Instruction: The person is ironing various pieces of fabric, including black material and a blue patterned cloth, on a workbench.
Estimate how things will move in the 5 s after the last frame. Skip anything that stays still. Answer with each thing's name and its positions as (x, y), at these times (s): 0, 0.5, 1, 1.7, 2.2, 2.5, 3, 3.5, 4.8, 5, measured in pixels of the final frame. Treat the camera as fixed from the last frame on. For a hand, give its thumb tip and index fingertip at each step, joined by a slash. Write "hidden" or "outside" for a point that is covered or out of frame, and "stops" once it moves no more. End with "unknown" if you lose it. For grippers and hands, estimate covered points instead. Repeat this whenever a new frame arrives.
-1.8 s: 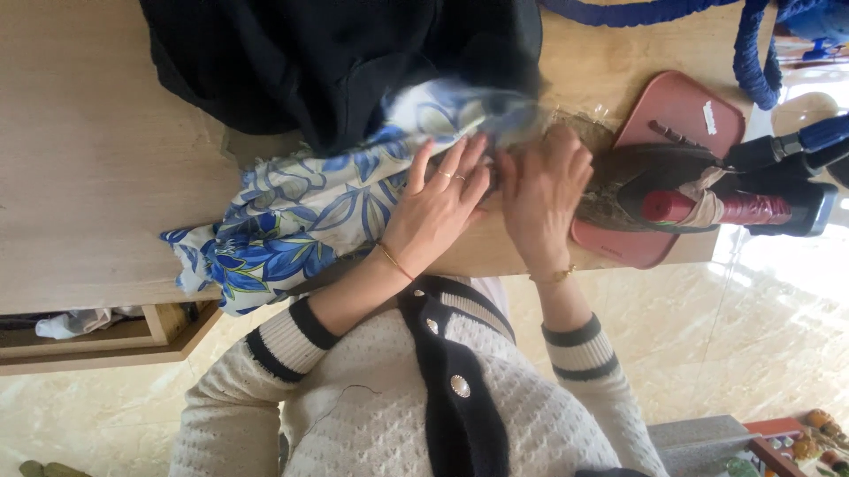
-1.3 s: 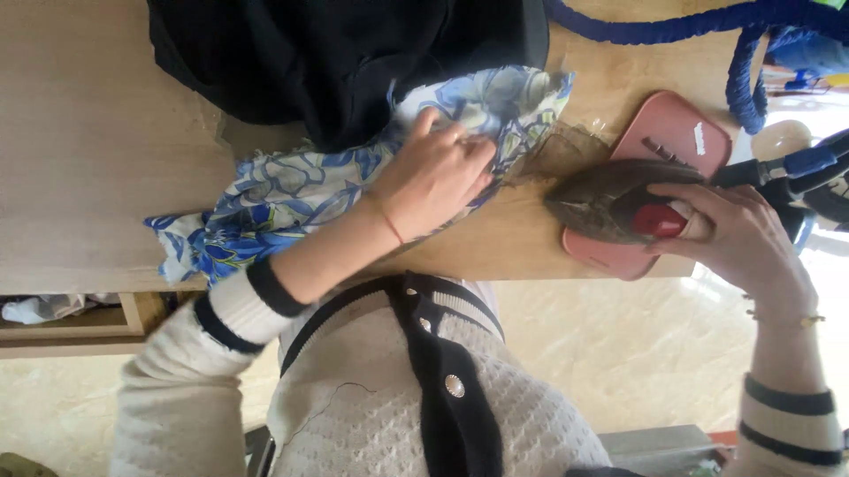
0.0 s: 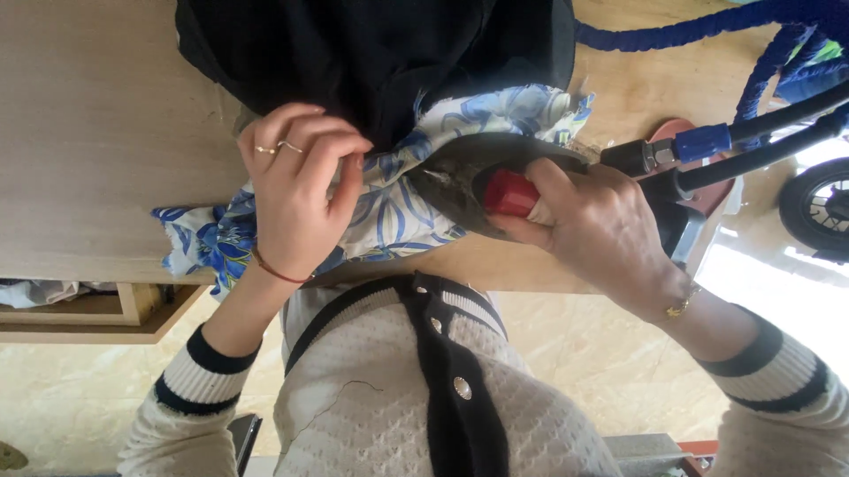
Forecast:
steam iron with red handle: (537, 192) (536, 189) (536, 188) (535, 189) (539, 189) (570, 190) (655, 231) (664, 229) stops
blue and white patterned cloth: (385, 205) (367, 205) (372, 203) (375, 205) (377, 202) (381, 199) (211, 185) (138, 88) (125, 95) (125, 95)
left hand: (352, 143)/(364, 149) (333, 157)/(336, 154) (341, 176)/(328, 162) (351, 188)/(318, 162) (360, 193)/(328, 163) (381, 218)/(338, 172) (130, 236)/(75, 226) (225, 140)/(157, 103) (413, 180)/(374, 144) (400, 166)/(372, 149)
right hand: (497, 222)/(538, 186) (501, 224)/(540, 189) (499, 236)/(543, 185) (496, 227)/(544, 183) (502, 234)/(550, 185) (551, 223)/(595, 181) (676, 235)/(677, 231) (645, 247)/(667, 222) (540, 148)/(532, 130) (539, 149)/(531, 130)

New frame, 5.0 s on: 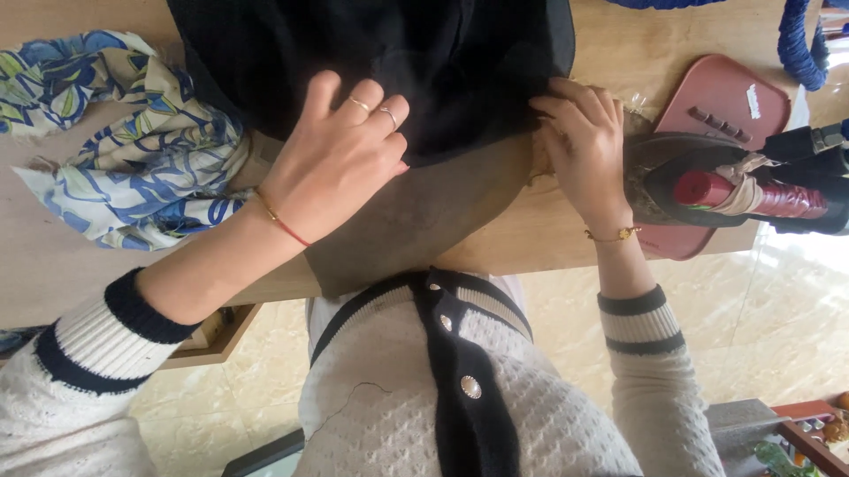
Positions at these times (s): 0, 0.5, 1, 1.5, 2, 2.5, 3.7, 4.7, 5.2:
black garment: (378, 64) (390, 33) (393, 34) (398, 42) (387, 63) (388, 70) (387, 76) (384, 84) (360, 68)
left hand: (406, 165)/(376, 154) (389, 98)/(372, 106) (408, 104)/(378, 105) (436, 104)/(458, 102) (426, 170)/(437, 155) (425, 174)/(437, 158) (439, 178)/(441, 154) (441, 167)/(446, 150) (440, 184)/(451, 158)
right hand: (549, 121)/(536, 102) (539, 139)/(517, 103) (521, 113)/(524, 112) (586, 92)/(574, 84) (493, 210)/(487, 189) (461, 193)/(486, 138) (499, 187)/(528, 137) (605, 191)/(641, 157) (332, 180)/(302, 155)

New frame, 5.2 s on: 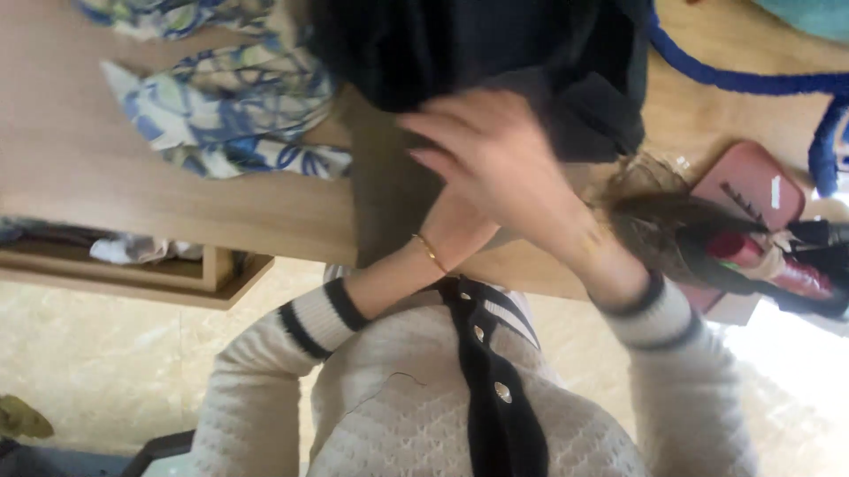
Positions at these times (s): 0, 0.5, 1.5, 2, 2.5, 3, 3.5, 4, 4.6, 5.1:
steam iron with red handle: (730, 252) (730, 252) (730, 252) (730, 252) (730, 252) (730, 252) (730, 252) (730, 252) (729, 241) (645, 195)
blue and white patterned cloth: (232, 93) (188, 110) (553, 282) (519, 273) (521, 273) (529, 271) (525, 272) (540, 266) stops
black garment: (491, 60) (491, 60) (491, 60) (490, 75) (506, 77) (511, 75) (510, 77) (502, 79) (479, 71) (471, 69)
left hand: (497, 191)/(512, 171) (511, 195)/(514, 155) (502, 204)/(516, 160) (542, 190)/(575, 159) (546, 167)/(571, 149) (558, 149)/(569, 144) (532, 141)/(558, 140) (504, 149)/(528, 156) (502, 147)/(515, 153) (502, 149)/(518, 140)
right hand: (429, 156)/(414, 125) (213, 98)/(233, 97) (574, 363)/(567, 346) (568, 213)/(594, 177) (566, 201)/(596, 167) (576, 183)/(597, 143) (562, 191)/(579, 154) (612, 238)/(642, 204) (727, 255)/(756, 226) (602, 225)/(657, 192)

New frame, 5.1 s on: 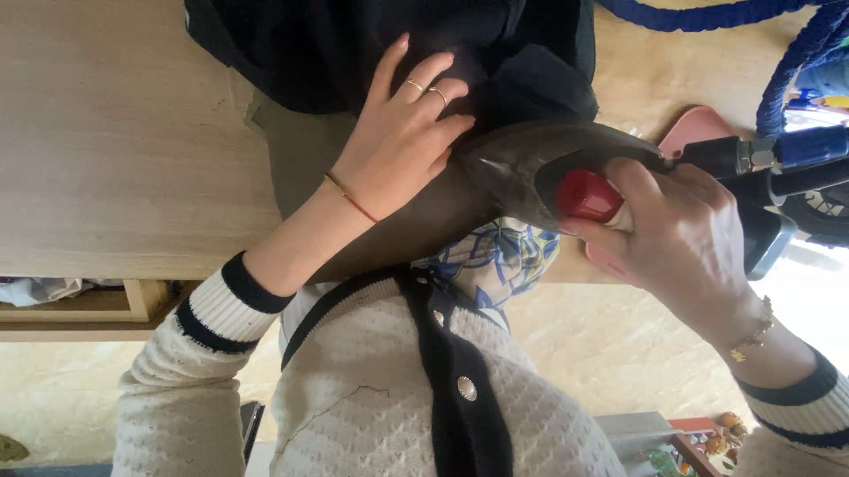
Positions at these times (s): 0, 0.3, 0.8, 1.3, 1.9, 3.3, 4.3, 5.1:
steam iron with red handle: (604, 189) (605, 188) (609, 196) (617, 193) (623, 191) (597, 179) (692, 217) (699, 218)
blue and white patterned cloth: (494, 258) (494, 258) (494, 258) (494, 258) (494, 258) (494, 258) (494, 258) (434, 291)
black garment: (398, 50) (400, 54) (398, 55) (398, 52) (398, 50) (398, 46) (398, 33) (398, 33)
left hand: (449, 136)/(465, 126) (443, 137)/(466, 127) (440, 134)/(463, 122) (435, 122)/(460, 121) (435, 113)/(457, 117) (434, 115)/(460, 112) (449, 141)/(470, 139) (290, 285)/(301, 275)
right hand: (559, 222)/(616, 185) (564, 221)/(623, 186) (582, 224)/(631, 183) (578, 214)/(628, 182) (601, 215)/(642, 181) (581, 217)/(617, 179) (672, 247)/(706, 221) (455, 340)/(449, 332)

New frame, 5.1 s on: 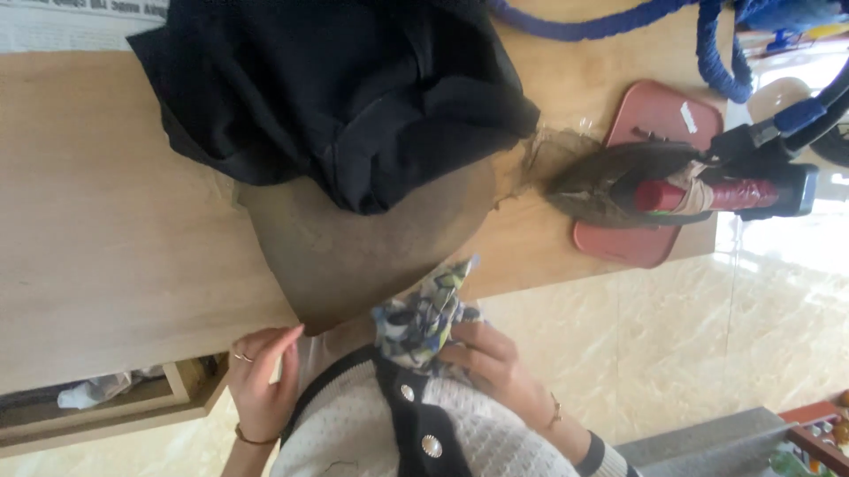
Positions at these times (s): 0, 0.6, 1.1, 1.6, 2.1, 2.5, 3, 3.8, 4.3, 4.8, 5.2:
steam iron with red handle: (666, 188) (666, 188) (666, 188) (666, 188) (666, 188) (666, 188) (661, 184) (522, 181) (528, 177) (552, 169) (549, 169)
blue and white patterned cloth: (424, 315) (425, 290) (440, 286) (482, 268) (451, 205) (447, 204) (453, 205) (423, 235) (399, 235) (433, 214) (403, 230)
black garment: (338, 93) (338, 93) (338, 93) (338, 93) (338, 93) (338, 93) (338, 93) (338, 93) (338, 93) (338, 93) (347, 111)
left hand: (293, 338)/(299, 326) (407, 333)/(402, 318) (421, 313)/(398, 309) (425, 320)/(410, 303) (387, 184)/(408, 165) (450, 242)/(433, 183) (455, 235)/(429, 186) (406, 211)/(393, 217) (366, 213)/(340, 203) (466, 301)/(464, 289) (320, 148)/(282, 147)
right hand: (451, 358)/(444, 351) (424, 346)/(434, 297) (522, 253)/(513, 267) (577, 265)/(575, 264) (508, 131)/(511, 104) (463, 239)/(459, 165) (655, 222)/(665, 173) (515, 204)/(536, 168) (527, 195)/(546, 160) (548, 201)/(563, 152) (542, 200)/(555, 153)

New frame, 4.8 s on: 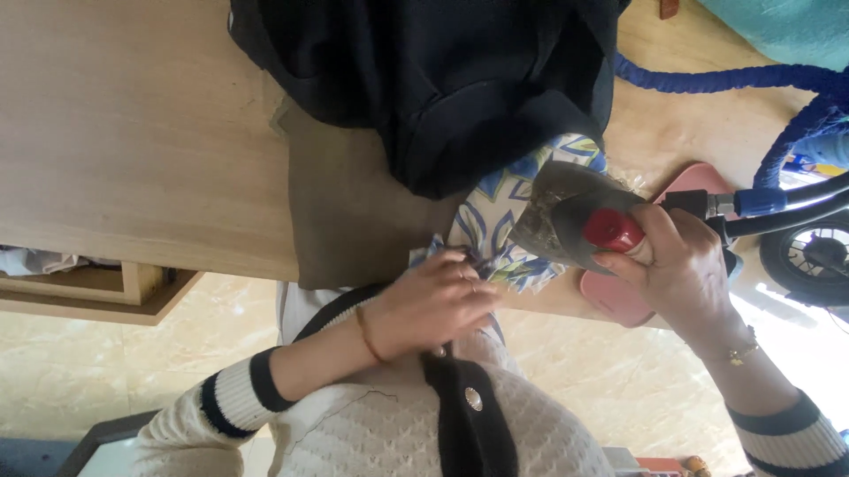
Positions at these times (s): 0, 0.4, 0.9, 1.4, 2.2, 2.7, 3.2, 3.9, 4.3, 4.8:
steam iron with red handle: (610, 225) (610, 225) (594, 220) (591, 217) (591, 220) stops
blue and white patterned cloth: (488, 225) (474, 242) stops
black garment: (438, 80) (440, 82) (432, 73) (423, 69) (425, 66) (425, 66) (427, 50) stops
left hand: (487, 319)/(488, 307) (420, 122)/(377, 101) (443, 172)/(425, 176) (436, 170)/(419, 179) (435, 168)/(420, 176) (435, 168)/(420, 176) (434, 168)/(420, 174) (433, 170)/(421, 174) (432, 170)/(421, 158) (449, 178)/(444, 168)
right hand: (593, 252)/(629, 215) (593, 252)/(623, 213) (560, 255)/(607, 215) (547, 261)/(606, 221) (556, 244)/(604, 219) (547, 269)/(602, 213) (554, 248)/(603, 222) (550, 257)/(603, 224) stops

